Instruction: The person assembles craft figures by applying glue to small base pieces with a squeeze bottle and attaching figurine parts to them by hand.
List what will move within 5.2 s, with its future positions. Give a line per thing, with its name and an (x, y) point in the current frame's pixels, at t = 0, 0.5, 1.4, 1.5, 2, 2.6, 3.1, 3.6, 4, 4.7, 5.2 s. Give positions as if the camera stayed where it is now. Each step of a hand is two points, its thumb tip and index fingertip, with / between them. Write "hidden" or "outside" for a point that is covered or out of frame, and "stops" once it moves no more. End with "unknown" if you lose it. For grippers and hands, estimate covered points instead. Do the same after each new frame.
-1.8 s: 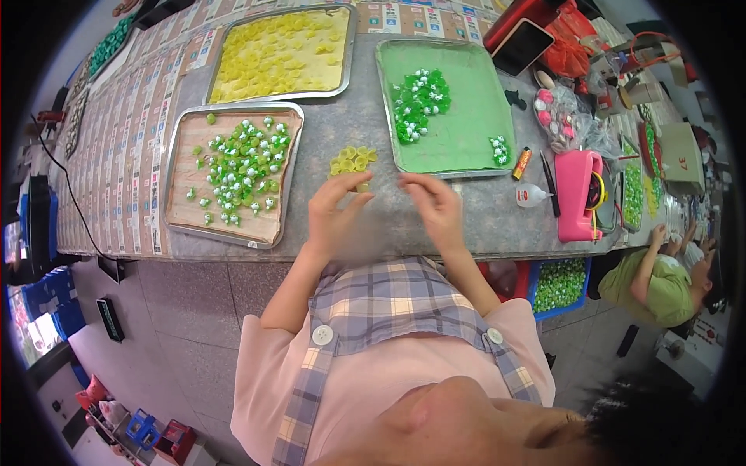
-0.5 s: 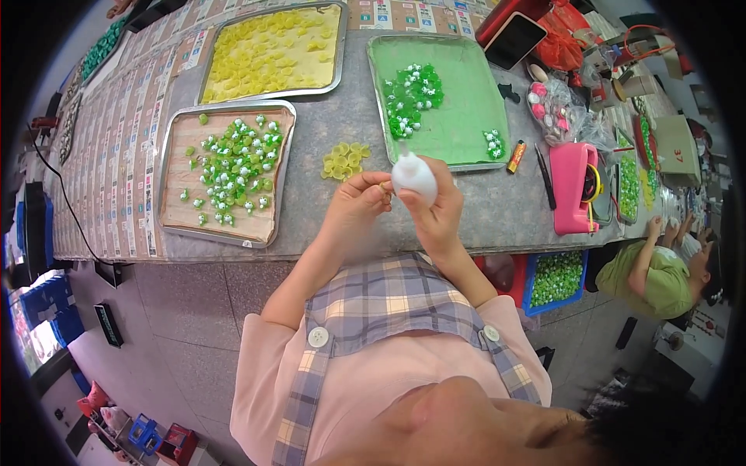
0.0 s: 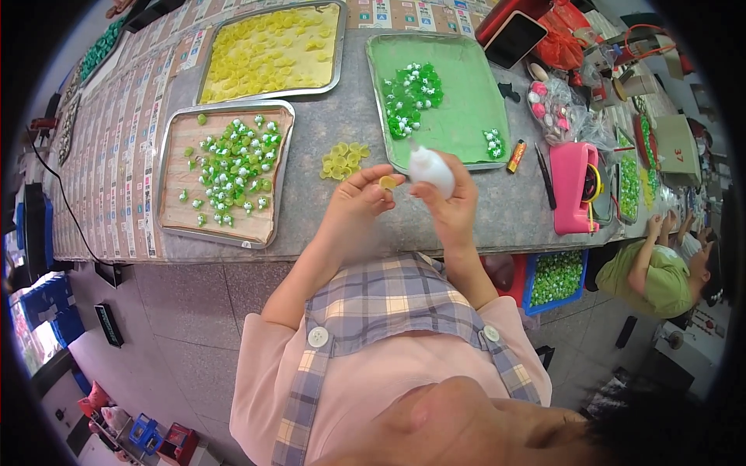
white squeeze glue bottle: (430, 171) (453, 203) (448, 204) (445, 204) (437, 199) (432, 202) (528, 173) (519, 188) stops
yellow cup-shaped base piece: (388, 182) (372, 182) (372, 184) (372, 184) (374, 183) (372, 183) (368, 177) (369, 174) (358, 177) (372, 177) (370, 182)
green and white figurine part: hidden hidden hidden hidden hidden hidden hidden hidden hidden (389, 162) (371, 179)
left hand: (383, 184)/(389, 169) (360, 179)/(370, 166) (363, 180)/(371, 169) (362, 181)/(370, 169) (359, 179)/(373, 170) (361, 180)/(370, 169) (355, 177)/(366, 166) (351, 176)/(365, 162) (341, 176)/(355, 163) (358, 173)/(371, 165) (363, 179)/(371, 167)
right hand: (417, 181)/(426, 159) (440, 206)/(464, 191) (429, 206)/(455, 195) (430, 205)/(454, 194) (422, 201)/(445, 190) (417, 205)/(441, 194) (518, 173)/(531, 163) (508, 164)/(521, 162) (412, 124)/(414, 116) (407, 162)/(407, 153) (389, 192)/(382, 184)

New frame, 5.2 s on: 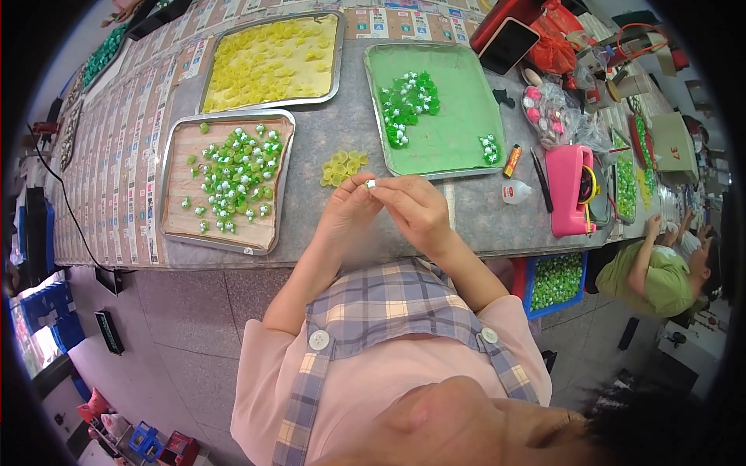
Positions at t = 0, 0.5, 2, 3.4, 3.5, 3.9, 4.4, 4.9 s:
white squeeze glue bottle: (515, 191) (515, 191) (515, 191) (515, 191) (515, 191) (515, 191) (509, 183) (461, 197)
yellow cup-shaped base piece: (369, 188) (376, 191) (365, 197) (262, 232) stops
green and white figurine part: (371, 184) (377, 187) (366, 194) (262, 231) stops
yellow cup-shaped base piece: hidden hidden hidden (363, 204) (374, 203) (356, 188) (372, 185) (374, 186)
left hand: (363, 185)/(371, 174) (373, 196)/(373, 175) (370, 196)/(379, 184) (357, 196)/(375, 196) (369, 194)/(382, 192) (355, 190)/(359, 175) (358, 185)/(369, 168) (360, 186)/(371, 172)
right hand: (388, 198)/(381, 190) (390, 201)/(391, 196) (371, 200)/(375, 184) (375, 211)/(372, 203) (386, 209)/(383, 201) (525, 197)/(542, 194) (500, 184)/(505, 174) (441, 213)/(464, 188)

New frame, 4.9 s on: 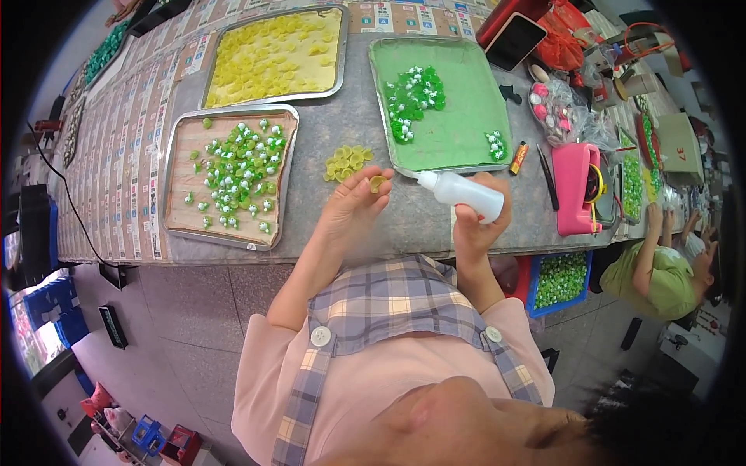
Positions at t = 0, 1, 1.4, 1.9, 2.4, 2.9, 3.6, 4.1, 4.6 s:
white squeeze glue bottle: (466, 195) (461, 190) (446, 207) (440, 205) (447, 202) (441, 199) (476, 193) (522, 194) (519, 196)
right hand: (446, 211)/(469, 185) (463, 198)/(470, 180) (432, 213)/(456, 196) (427, 210)/(450, 194) (432, 204)/(455, 192) (426, 201)/(449, 189) (471, 194)/(485, 184) (513, 190)/(529, 183) (422, 148)/(426, 140)

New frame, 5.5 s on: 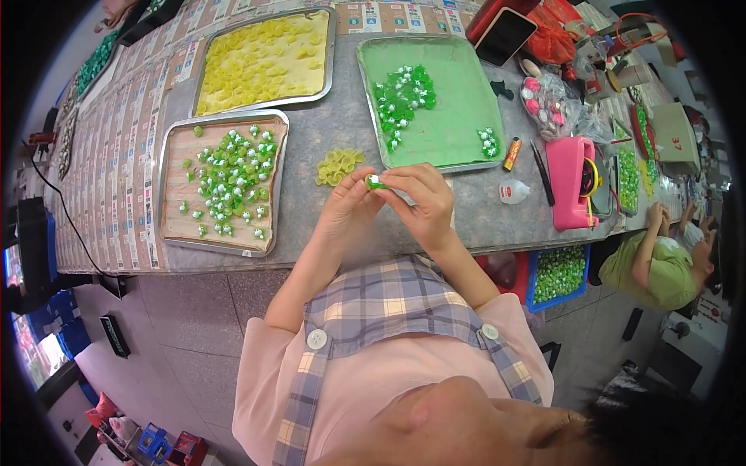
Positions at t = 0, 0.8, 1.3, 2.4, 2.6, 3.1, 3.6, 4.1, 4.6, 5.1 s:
white squeeze glue bottle: (513, 192) (513, 192) (513, 192) (513, 192) (513, 192) (513, 192) (513, 192) (485, 185) (435, 213) (427, 214)
yellow cup-shaped base piece: hidden hidden hidden hidden (354, 177) (366, 190) (356, 178) (369, 184) stops
left hand: (361, 181)/(369, 169) (366, 190)/(367, 169) (365, 189)/(370, 175) (270, 177)/(269, 166) (270, 178)/(268, 166) (359, 188)/(370, 174) (347, 181)/(356, 165) (354, 183)/(373, 168) stops
right hand: (386, 190)/(388, 176) (379, 198)/(382, 175) (378, 201)/(378, 182) (361, 183)/(361, 177) (362, 182)/(364, 177) (381, 195)/(380, 185) (531, 192)/(558, 190) (474, 188)/(487, 168) (410, 219)/(442, 199) (404, 220)/(434, 202)

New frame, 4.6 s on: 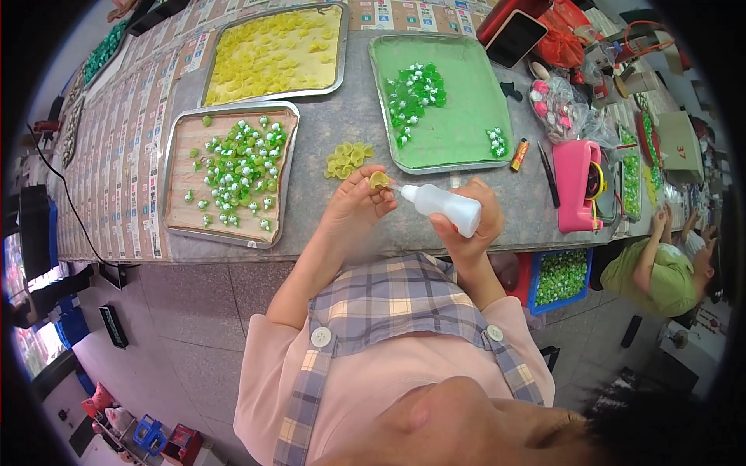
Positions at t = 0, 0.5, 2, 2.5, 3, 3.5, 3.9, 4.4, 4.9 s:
white squeeze glue bottle: (446, 207) (438, 209) (448, 202) (514, 177) (514, 187) stops
yellow cup-shaped base piece: (379, 181) (380, 180) (381, 176) (375, 173) (373, 172) (366, 171) (378, 178) (384, 182) (386, 191)
green and white figurine part: hidden hidden hidden hidden hidden hidden (385, 174) (384, 178) (386, 193)
left hand: (364, 179)/(380, 166) (366, 178)/(382, 167) (367, 177)/(379, 163) (361, 173)/(374, 162) (360, 172)/(373, 162) (352, 173)/(366, 161) (368, 175)/(378, 164) (376, 185)/(383, 167) (381, 203)/(385, 179)
right hand: (421, 213)/(453, 194) (415, 213)/(445, 197) (431, 205)/(459, 189) (508, 178)/(520, 167) (510, 180)/(526, 174) (406, 143)/(404, 133) (401, 183)/(401, 172) (399, 198)/(390, 184) (401, 207)/(398, 197)

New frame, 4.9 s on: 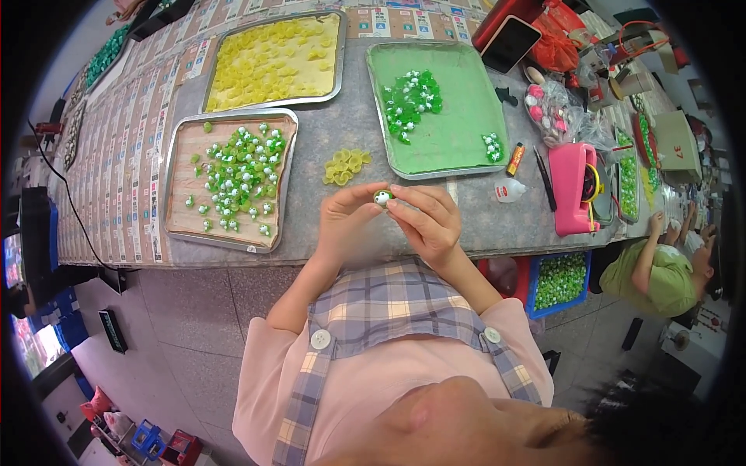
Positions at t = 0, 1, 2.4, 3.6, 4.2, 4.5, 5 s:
yellow cup-shaped base piece: (382, 196) (386, 200) (387, 199) (380, 198) (348, 183) hidden hidden
green and white figurine part: (382, 198) (384, 196) (386, 196) (379, 195) (348, 180) hidden hidden
left hand: (378, 208)/(381, 184) (382, 201)/(388, 181) (380, 204)/(382, 184) (375, 201)/(376, 185) (339, 180)/(343, 169) (240, 175)/(233, 168) (331, 182)/(329, 172)
right hand: (397, 211)/(394, 201) (393, 208)/(403, 186) (392, 213)/(398, 191) (383, 212)/(392, 193) (378, 212)/(380, 191) (374, 219)/(370, 198) (406, 196)/(405, 181)

